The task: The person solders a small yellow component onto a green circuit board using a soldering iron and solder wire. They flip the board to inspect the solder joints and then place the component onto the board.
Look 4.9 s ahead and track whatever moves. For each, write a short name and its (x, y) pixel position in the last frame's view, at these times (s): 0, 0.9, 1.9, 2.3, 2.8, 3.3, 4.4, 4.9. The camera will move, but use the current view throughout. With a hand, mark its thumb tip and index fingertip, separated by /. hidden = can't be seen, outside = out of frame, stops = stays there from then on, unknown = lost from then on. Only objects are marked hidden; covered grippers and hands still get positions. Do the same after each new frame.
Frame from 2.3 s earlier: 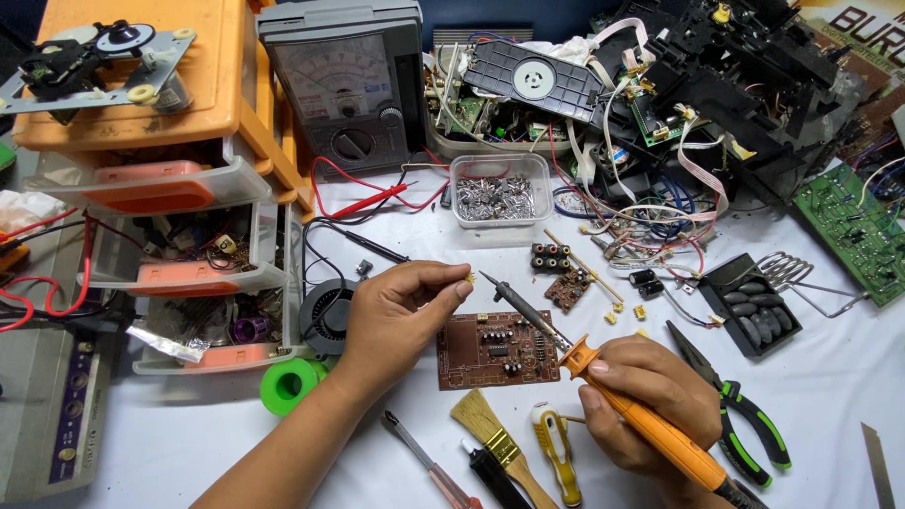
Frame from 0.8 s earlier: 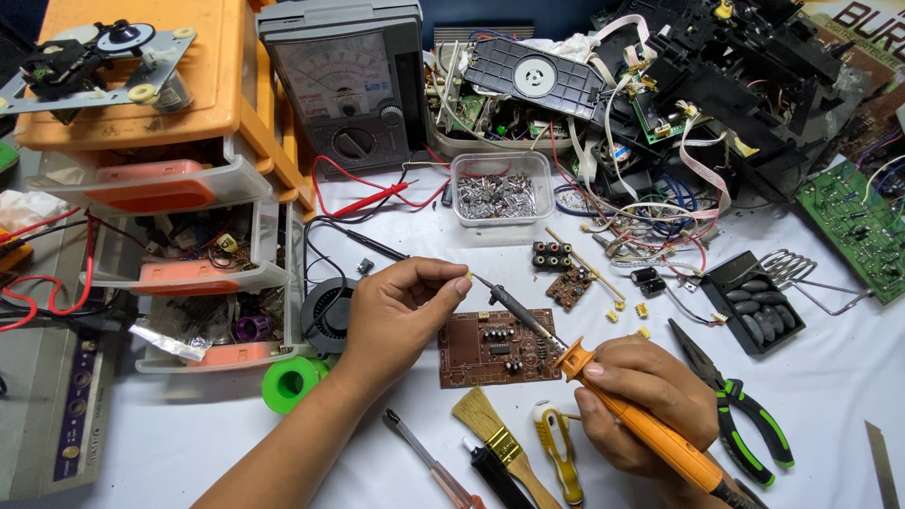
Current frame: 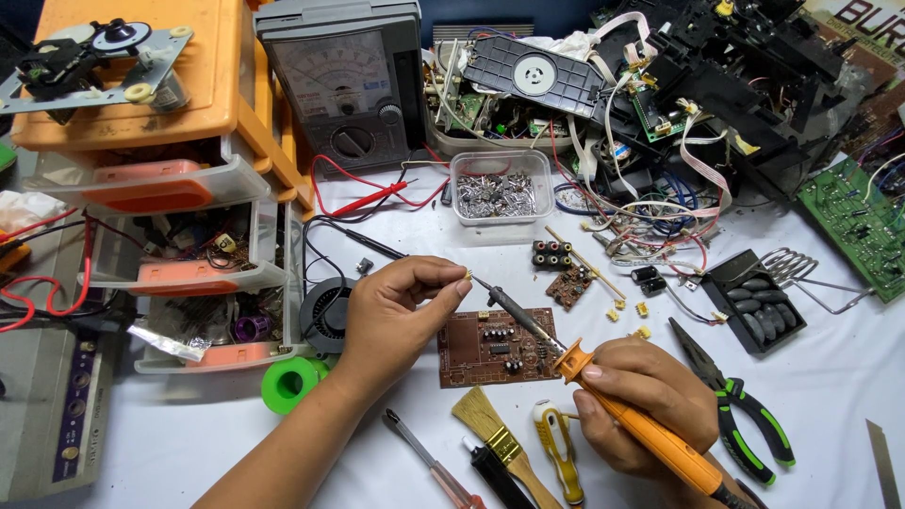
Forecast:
orange soldering iron: (593, 379) (601, 377) (589, 379) (592, 379) (775, 342) outside outside outside
small yellow component: (468, 276) (463, 272) (466, 277) (467, 277) (465, 269) (456, 265) stops
left hand: (465, 287)/(463, 276) (462, 284)/(463, 263) (465, 288)/(468, 272) (464, 287)/(467, 272) (462, 282)/(460, 264) (456, 276)/(454, 258) (452, 274)/(450, 256) (455, 282)/(451, 259)
right hand: (584, 392)/(591, 368) (586, 387)/(596, 367) (579, 388)/(586, 369) (579, 386)/(587, 370) (781, 338)/(789, 327) outside (900, 333)/outside (812, 393)/(832, 396)

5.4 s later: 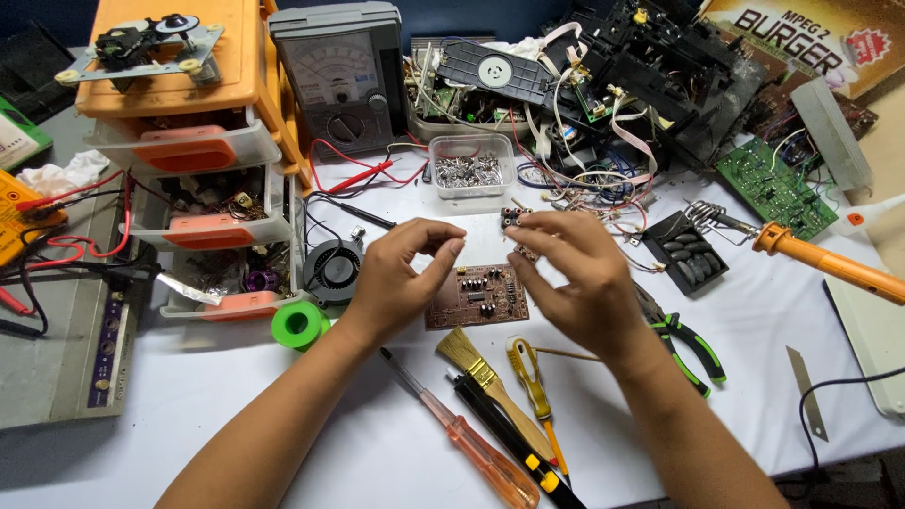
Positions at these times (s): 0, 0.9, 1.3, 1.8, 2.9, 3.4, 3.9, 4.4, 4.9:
small yellow component: (461, 271) hidden hidden (521, 247) (526, 249) (510, 257) (507, 260) stops
brown and green circuit board: (477, 296) (477, 296) (477, 296) (486, 294) (477, 244) (487, 246) (507, 254) (511, 263) (506, 264)
left hand: (458, 241)/(465, 232) (476, 268)/(484, 237) (476, 269)/(487, 235) (477, 324)/(463, 266) (474, 259)/(450, 240) (474, 268)/(468, 248) (490, 294)/(484, 266) (496, 290)/(504, 262) (495, 291)/(501, 265)
right hand: (513, 250)/(508, 234) (494, 277)/(481, 268) (507, 271)/(498, 263) (522, 255)/(519, 239) (532, 261)/(535, 238) (512, 267)/(513, 249) (506, 260)/(503, 250) (508, 264)/(511, 263) (508, 274)/(512, 250)

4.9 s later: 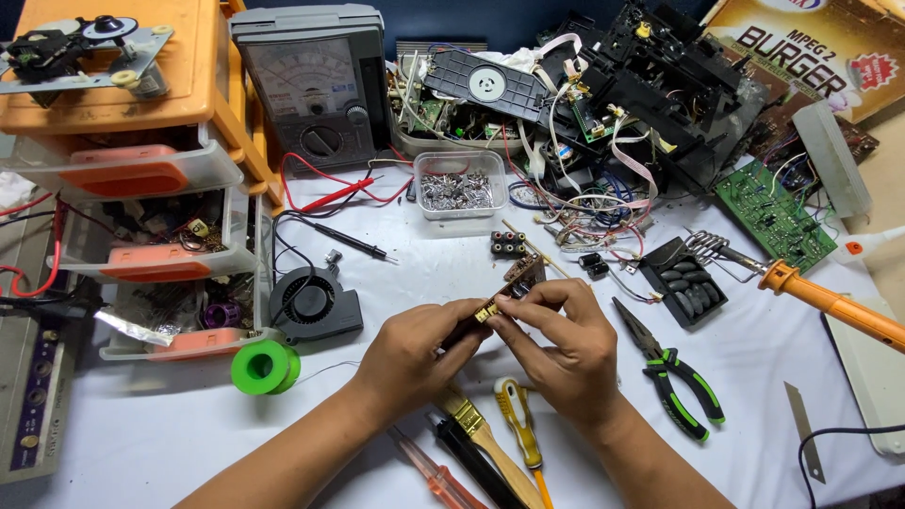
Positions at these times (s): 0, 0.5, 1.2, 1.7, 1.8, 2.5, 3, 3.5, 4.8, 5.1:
small yellow component: (492, 308) (493, 307) (495, 310) (494, 312) (495, 313) (500, 323) hidden hidden (473, 314) (470, 319)
brown and green circuit board: (495, 301) (496, 300) (495, 303) (490, 309) (489, 310) (497, 318) (499, 314) (495, 315) (478, 292) (477, 295)
left hand: (482, 334)/(489, 306) (483, 333)/(487, 308) (483, 334)/(486, 306) (483, 334)/(488, 307) (480, 333)/(487, 309) (477, 329)/(490, 313) (478, 334)/(494, 320) (482, 335)/(495, 321) (472, 316)/(462, 295) (471, 317)/(460, 302)
right hand: (497, 317)/(502, 293) (497, 315)/(499, 296) (497, 319)/(507, 301) (500, 315)/(503, 304) (502, 314)/(505, 304) (507, 322)/(511, 297) (507, 335)/(513, 318) (504, 338)/(512, 323) (508, 318)/(519, 300) (503, 322)/(514, 306)

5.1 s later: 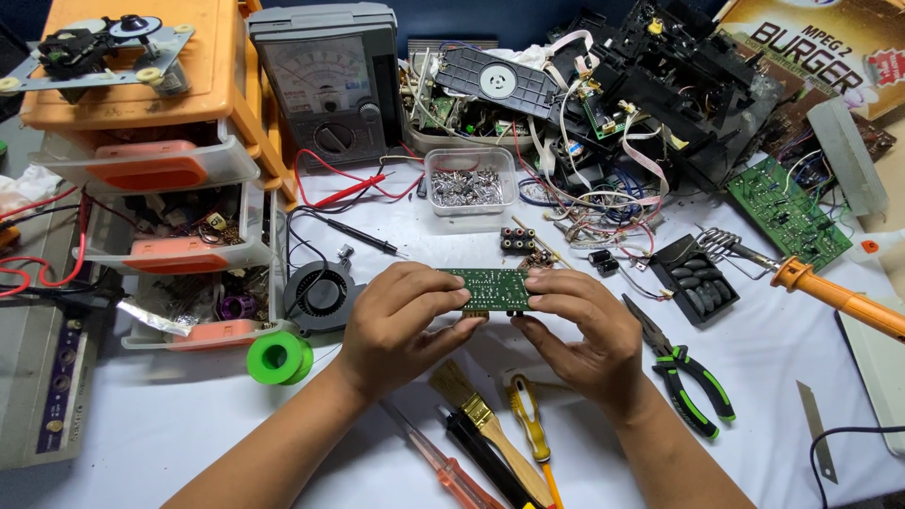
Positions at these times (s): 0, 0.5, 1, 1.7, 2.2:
brown and green circuit board: (488, 290) (485, 285) (478, 268) (469, 278) (454, 291)
left hand: (481, 312)/(471, 297) (475, 307)/(470, 291) (453, 287)/(464, 267) (444, 295)/(457, 269) (401, 316)/(407, 277)
right hand: (514, 317)/(525, 301) (525, 305)/(524, 298) (532, 294)/(522, 295) (514, 311)/(504, 304) (503, 318)/(498, 314)

